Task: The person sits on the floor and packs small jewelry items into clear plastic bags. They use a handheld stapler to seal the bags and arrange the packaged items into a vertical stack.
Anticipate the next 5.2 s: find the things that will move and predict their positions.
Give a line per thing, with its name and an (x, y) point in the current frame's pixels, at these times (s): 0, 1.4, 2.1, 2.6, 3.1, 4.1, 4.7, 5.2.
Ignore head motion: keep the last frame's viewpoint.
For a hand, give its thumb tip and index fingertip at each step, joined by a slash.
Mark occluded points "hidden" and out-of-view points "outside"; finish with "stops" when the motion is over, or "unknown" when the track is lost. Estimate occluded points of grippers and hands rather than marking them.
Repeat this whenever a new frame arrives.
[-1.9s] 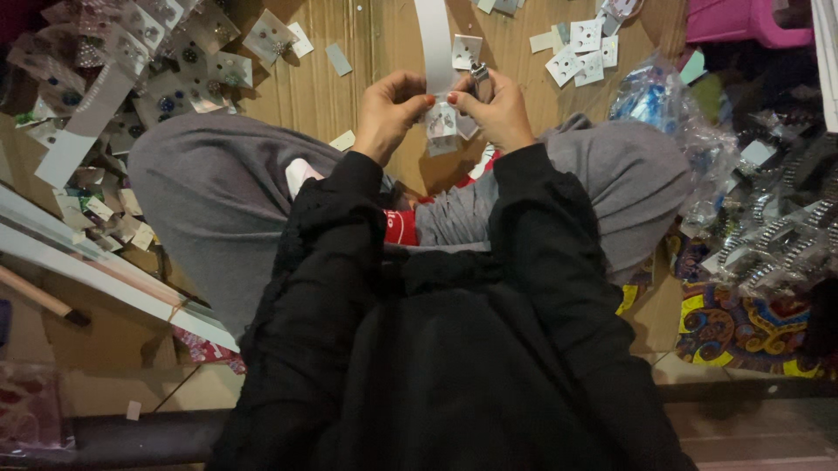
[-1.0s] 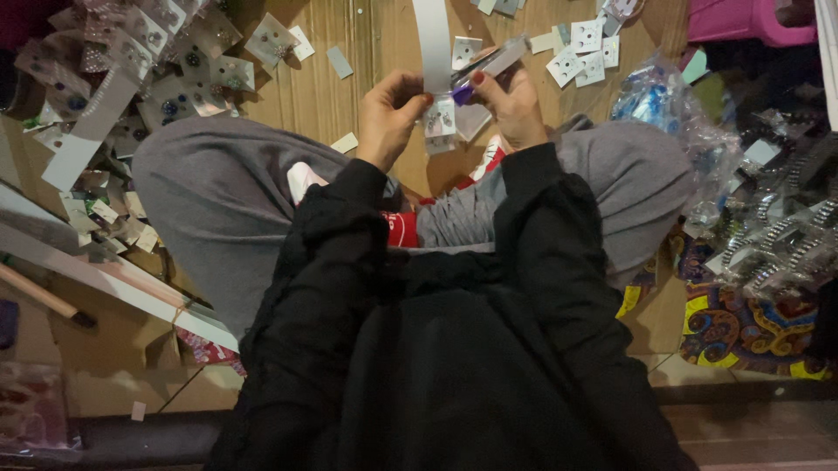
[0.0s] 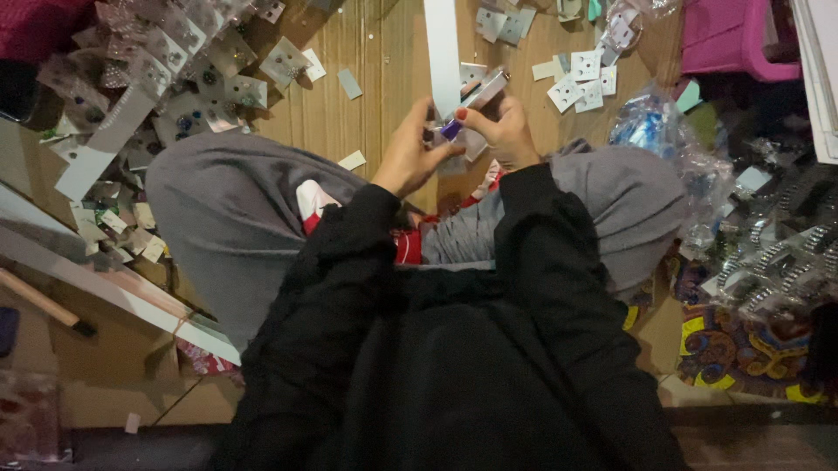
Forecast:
small metal and purple stapler: (474, 102) outside (503, 127) (504, 134) (498, 125) (498, 124) (445, 151) (485, 103)
long white display strip: (444, 72) outside (401, 64) (401, 64) (401, 64) (401, 64) (409, 78) (438, 87)
earring card in clear bag: (449, 148) hidden hidden hidden hidden hidden (429, 175) (448, 159)
earring card in clear bag: hidden outside (450, 155) (452, 162) (455, 153) (450, 153) (423, 146) (448, 138)
left hand: (465, 147)/(446, 106) (421, 94)/(411, 64) (453, 131)/(454, 117) (441, 142)/(452, 131) (446, 140)/(452, 120) (441, 136)/(453, 119) (408, 108)/(408, 107) (443, 110)/(428, 116)
right hand: (457, 111)/(463, 93) outside (471, 135)/(477, 127) (471, 144)/(470, 134) (464, 142)/(469, 128) (465, 136)/(472, 134) (439, 169)/(432, 157) (456, 112)/(464, 111)

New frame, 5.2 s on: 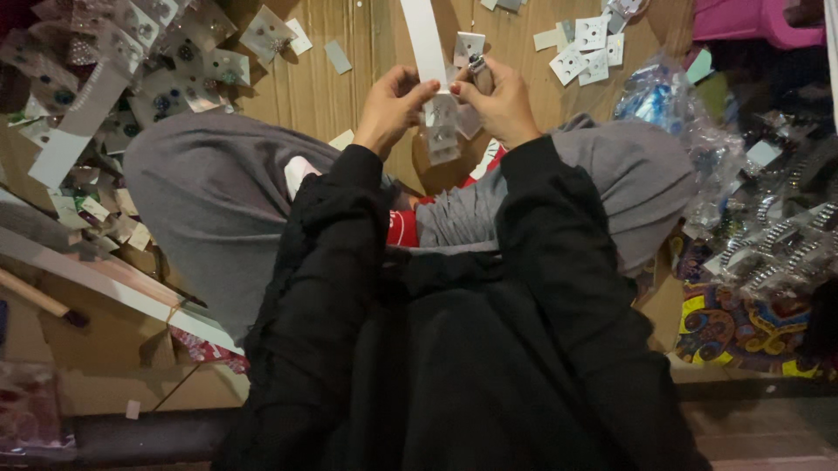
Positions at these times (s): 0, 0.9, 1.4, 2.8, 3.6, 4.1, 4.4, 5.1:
small metal and purple stapler: (481, 73) (474, 74) (476, 74) (468, 69) (474, 57) outside outside (495, 66)
long white display strip: (428, 55) (433, 60) (434, 62) (440, 60) (432, 46) outside outside (406, 27)
earring card in clear bag: (441, 113) (435, 115) (437, 114) (433, 113) (437, 111) (413, 75) (408, 80) hidden
left hand: (436, 82)/(419, 89) (427, 92)/(432, 86) (429, 91)/(431, 90) (429, 88)/(432, 81) (444, 110)/(432, 62) (402, 74)/(386, 47) (399, 80)/(389, 44) (440, 77)/(441, 61)
right hand: (450, 84)/(459, 83) (444, 88)/(453, 85) (445, 87)/(453, 84) (453, 83)/(459, 60) (466, 52)/(461, 42) outside outside (452, 77)/(458, 72)

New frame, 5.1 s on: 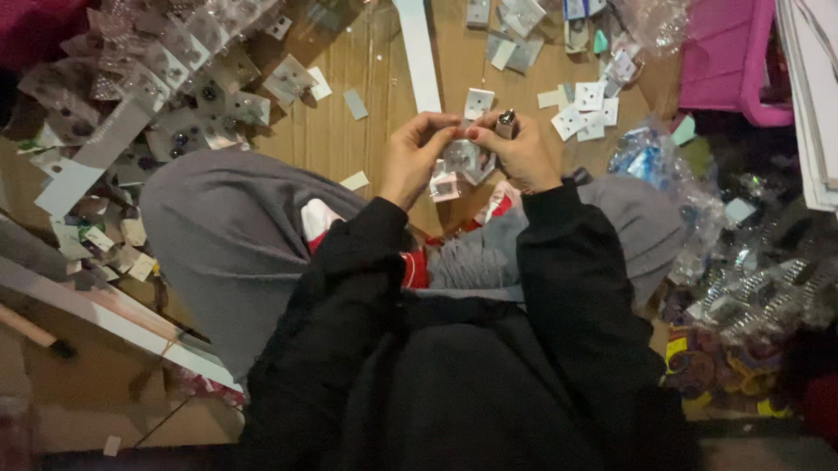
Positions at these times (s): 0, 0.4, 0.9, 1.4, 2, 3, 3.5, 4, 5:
small metal and purple stapler: (507, 124) (527, 146) (517, 151) (503, 161) (463, 163) (499, 120) (500, 120) (540, 116) (489, 119)
long white display strip: (422, 72) (422, 72) (422, 72) (422, 72) (426, 95) (454, 105) (457, 106) (461, 111) (469, 110)
earring card in clear bag: hidden hidden hidden hidden (439, 178) (459, 172) (457, 174) stops
earring card in clear bag: (461, 154) (472, 170) (466, 171) (467, 172) (438, 150) (458, 149) (457, 150) (458, 152) (461, 159)
left hand: (456, 131)/(458, 117) (454, 144)/(472, 133) (465, 149)/(474, 134) (458, 153)/(467, 137) (417, 120)/(409, 103) (446, 129)/(457, 127) (449, 130)/(454, 130) (452, 132)/(450, 141) (470, 144)/(462, 132)
right hand: (466, 131)/(472, 126) (486, 144)/(484, 137) (485, 151)/(479, 139) (481, 157)/(477, 148) (446, 180)/(442, 165) (466, 126)/(474, 125) (465, 126)/(473, 130) (566, 90)/(539, 100) (473, 129)/(484, 112)

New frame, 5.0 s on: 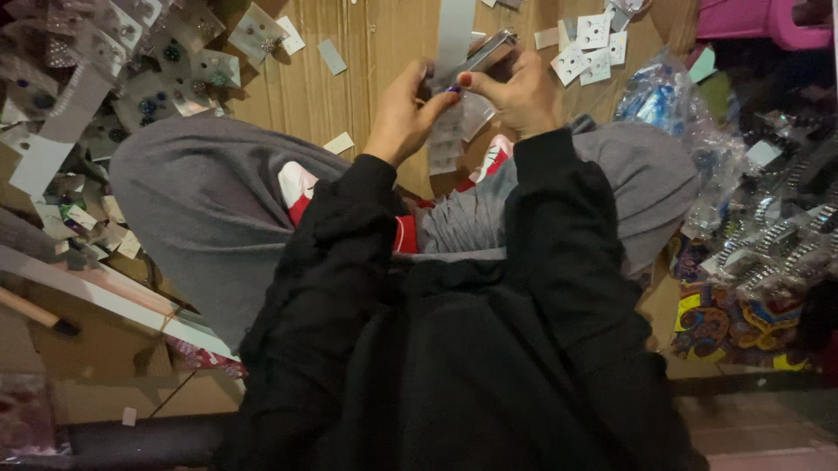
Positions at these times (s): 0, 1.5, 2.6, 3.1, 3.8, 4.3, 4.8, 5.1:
small metal and purple stapler: (477, 63) outside (512, 66) (516, 69) (483, 100) (494, 75) (509, 61) (505, 62)
long white display strip: (452, 52) outside (418, 13) stops
earring card in clear bag: (444, 150) (426, 129) (435, 139) stops
earring card in clear bag: (445, 133) (424, 103) (433, 121) stops
earring card in clear bag: (448, 111) (417, 68) hidden hidden (429, 75) stops
left hand: (456, 94)/(448, 80) (427, 78)/(410, 50) (449, 75)/(450, 60) (453, 86)/(462, 55) (451, 92)/(456, 74) (448, 91)/(451, 62) (444, 85)/(452, 69) (435, 73)/(451, 70)
right hand: (459, 76)/(470, 56) outside (465, 84)/(474, 66) (473, 88)/(481, 64) (476, 92)/(463, 88) (465, 83)/(466, 86) (471, 70)/(473, 83) (466, 78)/(469, 82)

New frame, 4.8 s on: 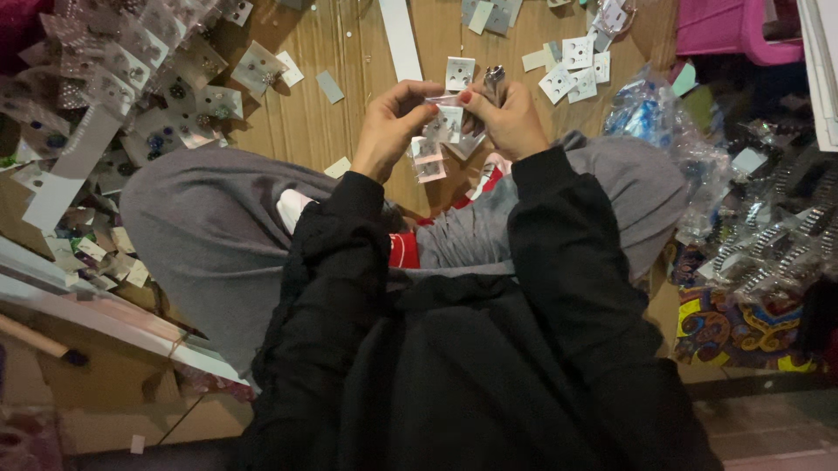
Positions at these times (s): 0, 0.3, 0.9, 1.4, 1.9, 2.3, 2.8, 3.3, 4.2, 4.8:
small metal and purple stapler: (495, 85) (491, 86) (469, 97) (452, 129) (486, 74) (484, 75) (524, 67) (479, 71) (519, 48) (510, 45)
long white display strip: (405, 60) (405, 60) (405, 60) (411, 62) (439, 59) (441, 63) (436, 67) (448, 65) (417, 64) (416, 48)
earring card in clear bag: (424, 145) (424, 145) (424, 145) (425, 147) (435, 151) (434, 153) (430, 153) (435, 158) (426, 147) (428, 150)
earring card in clear bag: (419, 103) (419, 103) (419, 103) (421, 114) (436, 133) (435, 135) (433, 132) (438, 140) (425, 126) (425, 122)
earring card in clear bag: (445, 123) (443, 123) (443, 120) (440, 175) (438, 108) (437, 109) (434, 104) (440, 117) (421, 97) (423, 87)
left hand: (434, 109)/(441, 94) (425, 98)/(441, 95) (412, 76)/(408, 63) (406, 77)/(404, 84) (437, 87)/(428, 82) (431, 86)/(428, 92) (424, 82)/(426, 84) (435, 90)/(437, 81) (427, 86)/(391, 38) outside
right hand: (459, 95)/(462, 106) (455, 102)/(459, 105) (449, 110)/(453, 108) (444, 151)/(441, 149) (452, 78)/(461, 82) (450, 82)/(459, 85) (533, 39)/(510, 50) (460, 86)/(470, 62) (505, 40)/(509, 34) (497, 40)/(500, 37)

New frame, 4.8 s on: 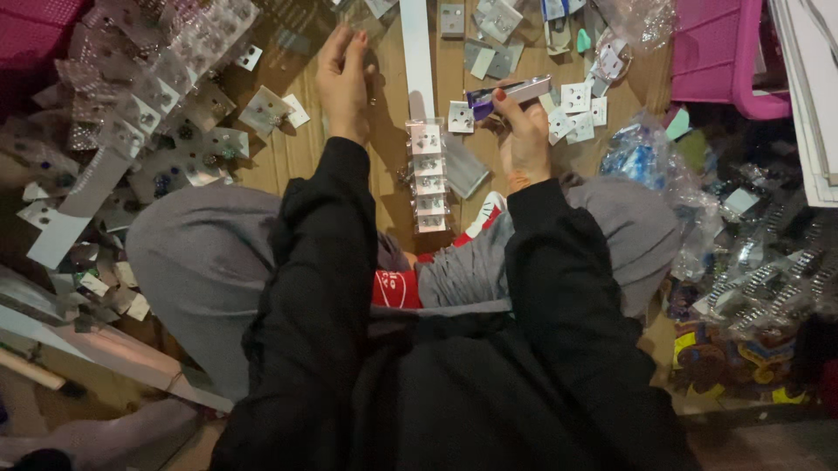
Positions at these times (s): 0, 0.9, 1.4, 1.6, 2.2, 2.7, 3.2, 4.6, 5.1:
small metal and purple stapler: (511, 96) (498, 127) (492, 136) (491, 140) (497, 140) (486, 146) (484, 144) (494, 115) (509, 115)
long white display strip: (420, 94) (420, 94) (420, 94) (420, 94) (420, 94) (420, 94) (420, 94) (452, 100) (452, 102)
earring card in clear bag: (431, 207) (431, 207) (431, 207) (431, 207) (431, 207) (431, 207) (431, 207) (436, 223) (431, 225)
earring card in clear bag: (429, 186) (429, 186) (429, 186) (429, 186) (429, 186) (429, 186) (429, 186) (438, 205) (433, 206)
earring card in clear bag: (427, 165) hidden hidden hidden hidden hidden hidden (440, 188) (437, 189)
earring card in clear bag: (424, 137) (424, 137) (424, 137) (424, 137) (424, 137) (424, 137) (424, 137) (443, 175) (441, 176)
left hand: (360, 41)/(349, 26) (441, 147)/(425, 95) (434, 148)/(435, 137) (439, 151)/(440, 139) (434, 145)/(445, 131) (438, 150)/(447, 134) (436, 155)/(444, 138) (443, 125)/(436, 136) (444, 122)/(434, 133)
right hand: (498, 91)/(501, 86) (457, 137)/(467, 121) (452, 150)/(461, 141) (456, 152)/(461, 141) (465, 147)/(464, 136) (466, 154)/(460, 143) (458, 156)/(462, 144) (458, 122)/(469, 122) (490, 104)/(476, 112)

